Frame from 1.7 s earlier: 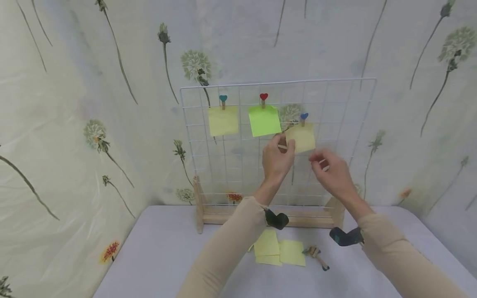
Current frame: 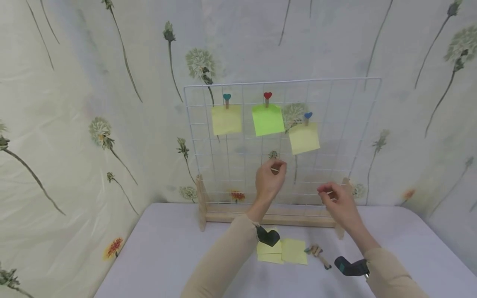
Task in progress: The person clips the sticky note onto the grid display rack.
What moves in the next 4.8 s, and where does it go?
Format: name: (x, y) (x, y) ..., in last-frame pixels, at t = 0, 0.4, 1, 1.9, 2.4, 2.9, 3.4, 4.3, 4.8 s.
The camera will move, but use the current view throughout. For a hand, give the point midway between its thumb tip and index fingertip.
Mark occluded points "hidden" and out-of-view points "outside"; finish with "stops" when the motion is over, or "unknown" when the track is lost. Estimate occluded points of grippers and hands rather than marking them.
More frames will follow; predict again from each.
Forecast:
small pale yellow sticky note: hidden hidden hidden (252, 244) (252, 244) (252, 244) hidden hidden (241, 236)
left hand: (293, 163) (287, 176) (281, 192) (268, 214) (266, 220) (264, 223) (265, 225) (263, 222) (261, 220)
right hand: (325, 189) (325, 197) (323, 208) (324, 222) (331, 230) (339, 236) (340, 239) (334, 242) (332, 244)

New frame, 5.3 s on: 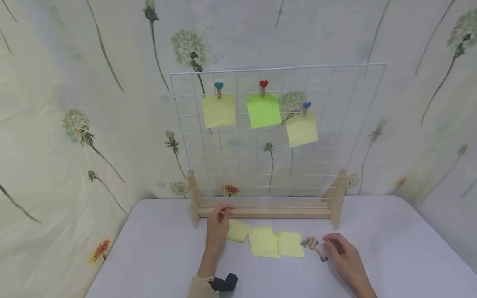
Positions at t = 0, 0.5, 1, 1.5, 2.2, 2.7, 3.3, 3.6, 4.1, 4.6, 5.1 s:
small pale yellow sticky note: (237, 231) (236, 231) (236, 230) (235, 225) (226, 219) (228, 221) (233, 224) (232, 225) (230, 221) (226, 214) (224, 196)
wooden clip with dark green heart: (321, 254) (321, 254) (321, 254) (321, 254) (319, 253) (319, 253) (317, 251) (319, 249) (325, 242) (322, 239) (304, 227)
left hand: (241, 207) (244, 229) (242, 228) (241, 224) (228, 212) (231, 216) (234, 218) (233, 219) (234, 213) (227, 201) (226, 184)
right hand: (330, 234) (329, 235) (329, 236) (325, 236) (324, 243) (324, 249) (325, 248) (325, 244) (333, 235) (330, 231) (315, 220)

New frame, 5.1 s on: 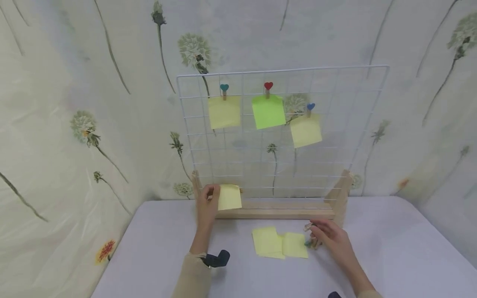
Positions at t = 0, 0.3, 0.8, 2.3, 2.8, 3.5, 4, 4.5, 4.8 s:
small pale yellow sticky note: (229, 197) (230, 191) (230, 183) (232, 166) (231, 164) stops
wooden clip with dark green heart: (308, 228) (300, 220) (288, 208) (263, 181) (257, 174) (248, 162) (242, 153) (233, 147) (229, 147)
left hand: (230, 185) (231, 178) (231, 171) (231, 156) (230, 154) stops
right hand: (318, 220) (309, 213) (297, 206) (273, 178) (265, 170) (259, 158) (252, 150) (244, 145) (240, 145)

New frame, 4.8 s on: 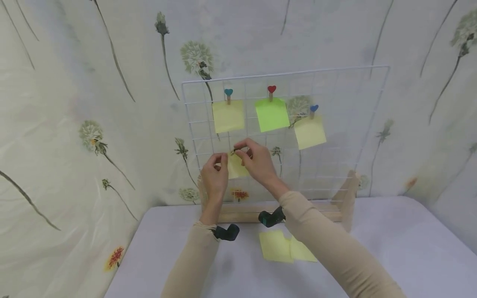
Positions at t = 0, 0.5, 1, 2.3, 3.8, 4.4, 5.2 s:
left hand: (236, 154) (236, 154) (236, 154) (237, 154) (236, 160) (238, 166) (241, 175)
right hand: (245, 149) (244, 147) (243, 147) (240, 145) (253, 153) (270, 172) (281, 188)

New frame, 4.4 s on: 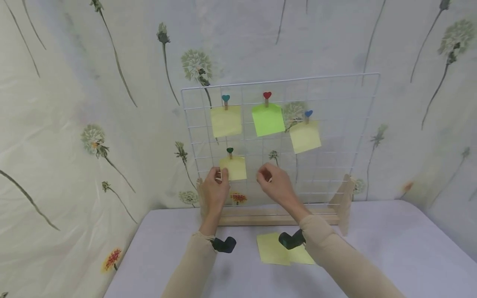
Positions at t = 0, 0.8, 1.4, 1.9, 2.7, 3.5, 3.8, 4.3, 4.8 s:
left hand: (235, 169) (239, 177) (243, 183) (249, 194) (259, 210) (264, 225) (266, 227) (265, 229) (267, 231)
right hand: (266, 174) (278, 190) (286, 197) (295, 202) (313, 214) (329, 224) (331, 227) (330, 233) (332, 233)

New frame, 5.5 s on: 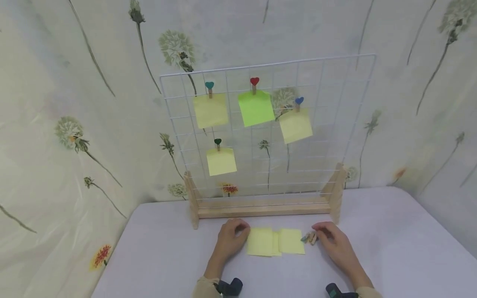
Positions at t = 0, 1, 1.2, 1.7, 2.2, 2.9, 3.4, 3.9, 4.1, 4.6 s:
large pale yellow sticky note: (260, 242) (258, 240) (258, 241) (258, 240) (259, 240) (259, 239) (259, 237) (262, 234) (264, 233) (264, 228)
wooden clip with pink heart: (314, 239) (313, 240) (313, 240) (313, 239) (313, 238) (315, 237) (316, 235) (315, 233) (315, 232) (314, 228)
left hand: (258, 225) (256, 224) (256, 224) (257, 224) (257, 223) (257, 223) (256, 221) (259, 219) (260, 219) (261, 213)

